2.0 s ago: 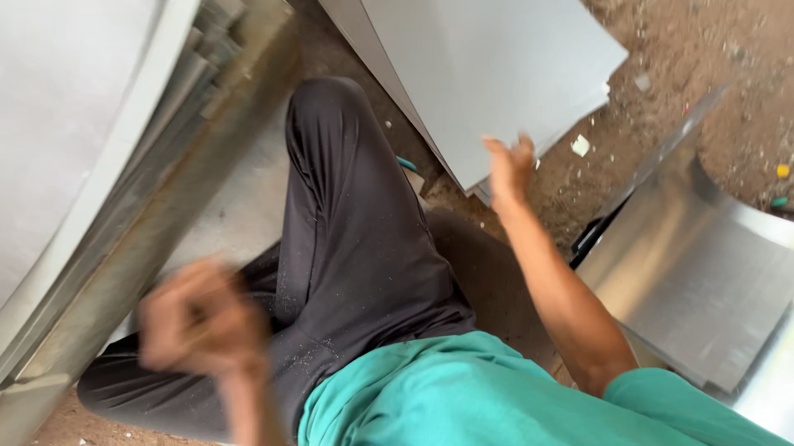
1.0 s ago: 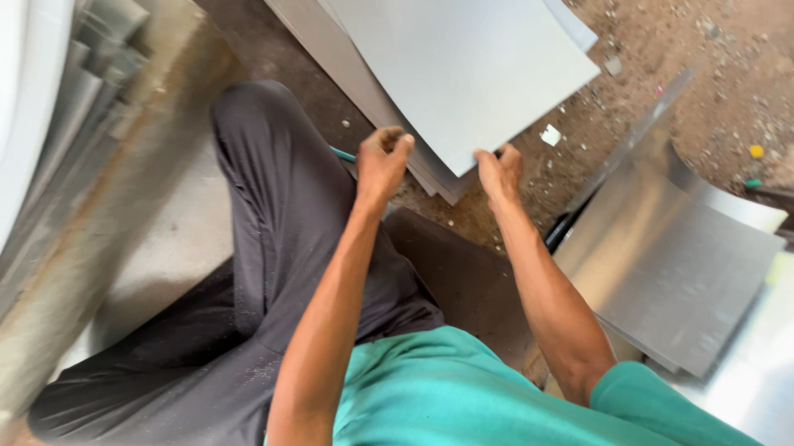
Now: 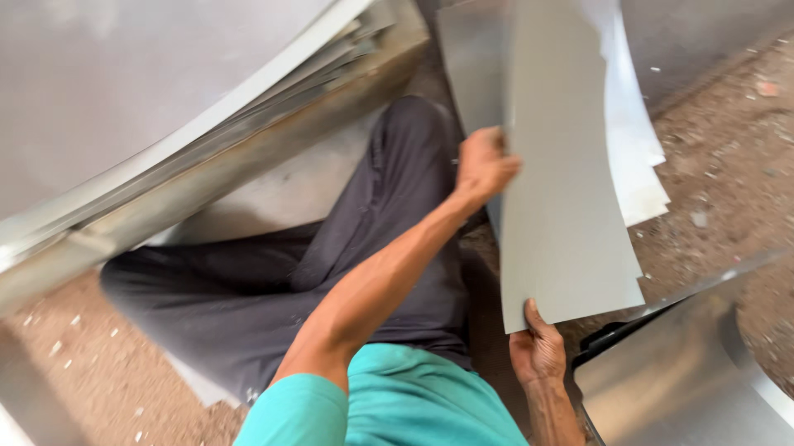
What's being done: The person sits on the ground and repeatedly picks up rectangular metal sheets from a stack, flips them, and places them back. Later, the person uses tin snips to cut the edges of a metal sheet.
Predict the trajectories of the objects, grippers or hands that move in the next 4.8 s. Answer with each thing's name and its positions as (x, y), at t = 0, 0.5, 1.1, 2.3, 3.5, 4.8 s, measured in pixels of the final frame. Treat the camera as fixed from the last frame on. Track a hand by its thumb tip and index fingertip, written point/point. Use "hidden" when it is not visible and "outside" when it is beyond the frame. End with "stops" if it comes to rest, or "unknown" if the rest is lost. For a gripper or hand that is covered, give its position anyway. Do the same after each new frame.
matte grey metal sheets: (561, 161) (176, 74) (99, 83) (302, 69) (302, 69) hidden
silver metal sheets: (627, 124) (627, 124) (627, 124) (627, 124) (556, 169) (262, 60)
left hand: (511, 156)/(508, 155) (194, 161)/(232, 172) (185, 181)/(185, 153) (473, 239)/(478, 225) (518, 182)/(524, 169) (219, 150)/(196, 132)
right hand: (535, 303)/(529, 290) (454, 123)/(463, 117) (276, 109)/(273, 84) (563, 232)/(591, 241) (556, 323)/(547, 315) (554, 206)/(588, 214)

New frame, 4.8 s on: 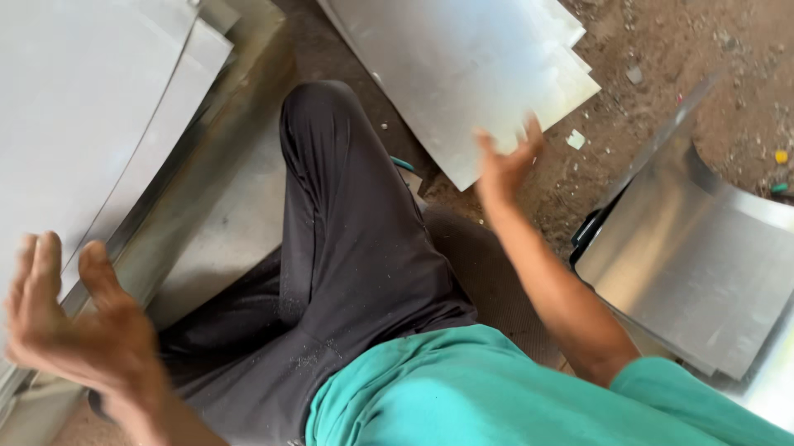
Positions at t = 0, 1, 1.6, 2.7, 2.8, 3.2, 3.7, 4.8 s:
silver metal sheets: (465, 62) (466, 74) (474, 105) outside outside (18, 134) stops
silver metal sheets: hidden hidden (386, 39) (386, 39) (386, 39) (445, 29) (457, 19) (270, 35)
left hand: (107, 241)/(70, 236) (333, 244)/(323, 225) (436, 126)/(428, 132) (35, 305)/(58, 313) outside/(38, 305) (206, 235)/(213, 242) (319, 219)/(314, 212) (228, 190)/(243, 185)
right hand: (479, 131)/(513, 124) (470, 115)/(475, 124) (537, 245)/(539, 242) (133, 181)/(123, 170) (105, 146)/(92, 136) (487, 119)/(514, 121) (496, 92)/(516, 98) (444, 173)/(443, 158)

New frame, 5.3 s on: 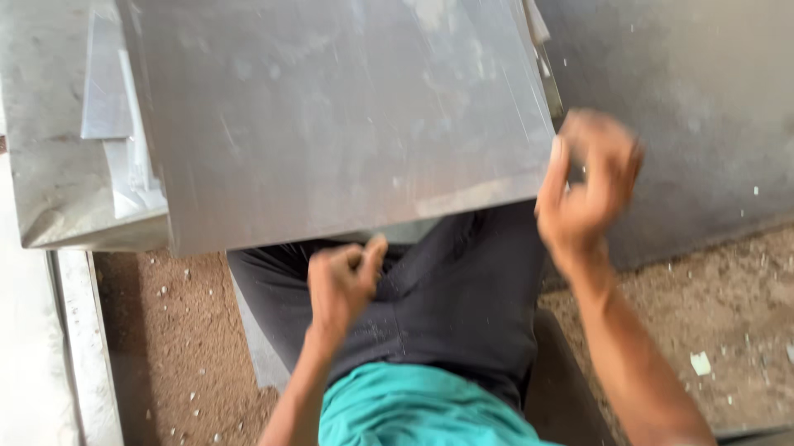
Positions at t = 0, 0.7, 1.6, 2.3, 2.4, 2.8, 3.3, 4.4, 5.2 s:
silver metal sheets: (341, 105) (321, 56) (321, 56) hidden hidden hidden hidden hidden hidden
curved shiny metal sheet: outside outside outside outside outside outside outside outside (559, 252)
left hand: (372, 236)/(367, 247) (419, 255)/(450, 247) (585, 408)/(603, 390) (578, 399)/(593, 393) (575, 391)/(590, 384) (573, 376)/(589, 368) outside/(739, 443) (657, 424)/(689, 408) (367, 192)/(368, 185)
right hand: (539, 155)/(542, 153) (427, 115)/(424, 106) (570, 317)/(566, 320) outside outside outside outside outside outside

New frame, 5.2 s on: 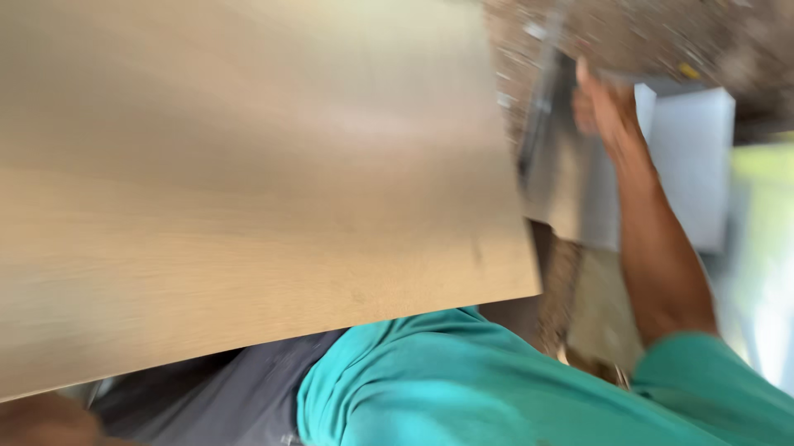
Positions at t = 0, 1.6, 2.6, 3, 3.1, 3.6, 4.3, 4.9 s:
curved shiny metal sheet: (248, 173) outside hidden hidden hidden hidden hidden hidden
curved shiny metal sheets: (589, 173) (589, 173) (589, 173) (597, 152) (593, 143) (635, 140) (586, 152) (433, 171)
left hand: outside outside (272, 237)/(284, 253) (382, 213)/(382, 213) (374, 215)/(375, 214) (350, 228)/(351, 227) (537, 266)/(514, 177) (386, 185)/(384, 174)
right hand: (579, 62)/(578, 91) outside (517, 61)/(533, 42) (544, 169)/(567, 150) (578, 159)/(600, 158) (553, 159)/(570, 168) (600, 160)/(604, 147) (438, 281)/(453, 194)

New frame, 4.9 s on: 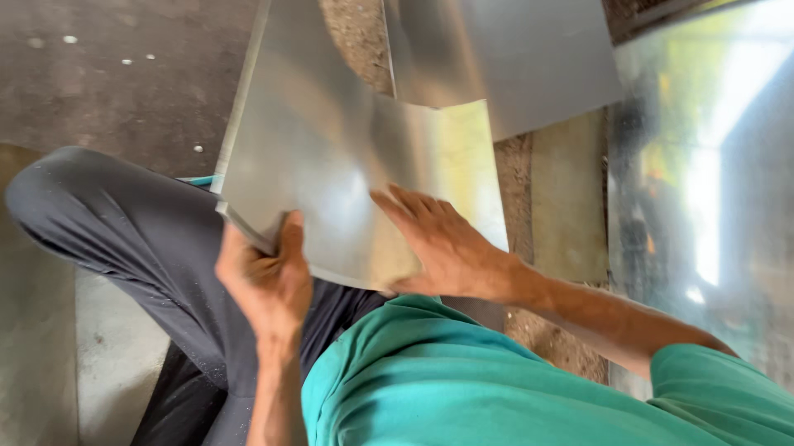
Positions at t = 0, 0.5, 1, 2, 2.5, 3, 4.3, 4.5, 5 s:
curved shiny metal sheets: (347, 173) (8, 277) outside outside outside outside hidden hidden outside
curved shiny metal sheets: (509, 56) (509, 56) (509, 56) (509, 56) (509, 56) (509, 56) (509, 56) (503, 49) (453, 0)
left hand: (296, 218)/(288, 207) outside outside outside outside outside (111, 407)/(132, 409) (107, 411)/(133, 412) (150, 331)/(160, 332)
right hand: (389, 294)/(376, 195) (315, 289)/(261, 269) outside outside unknown

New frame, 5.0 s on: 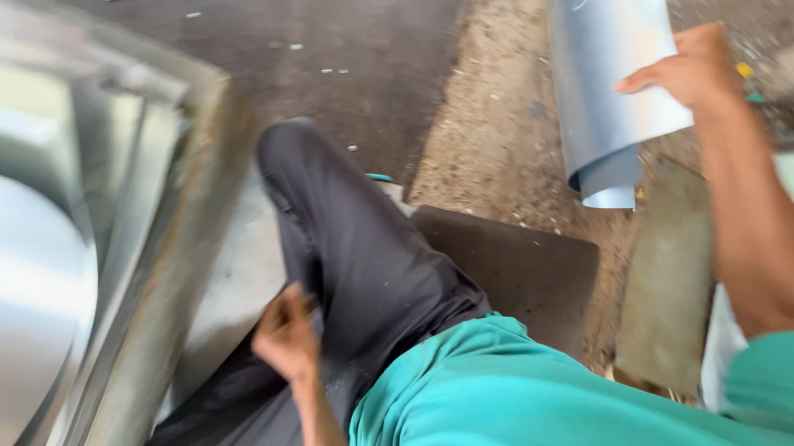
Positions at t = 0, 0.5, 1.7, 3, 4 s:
curved shiny metal sheets: (614, 87) (380, 98) outside hidden outside
teal-handled tin snips: (377, 177) hidden hidden (352, 173) (266, 299)
left hand: (293, 289)/(295, 293) (488, 188)/(323, 88) (37, 400)/outside (293, 305)/(280, 298) (226, 351)/(236, 316)
right hand: (621, 85)/(630, 62) (257, 29)/(243, 1) (37, 316)/outside (363, 176)/(371, 175) (327, 320)/(292, 290)

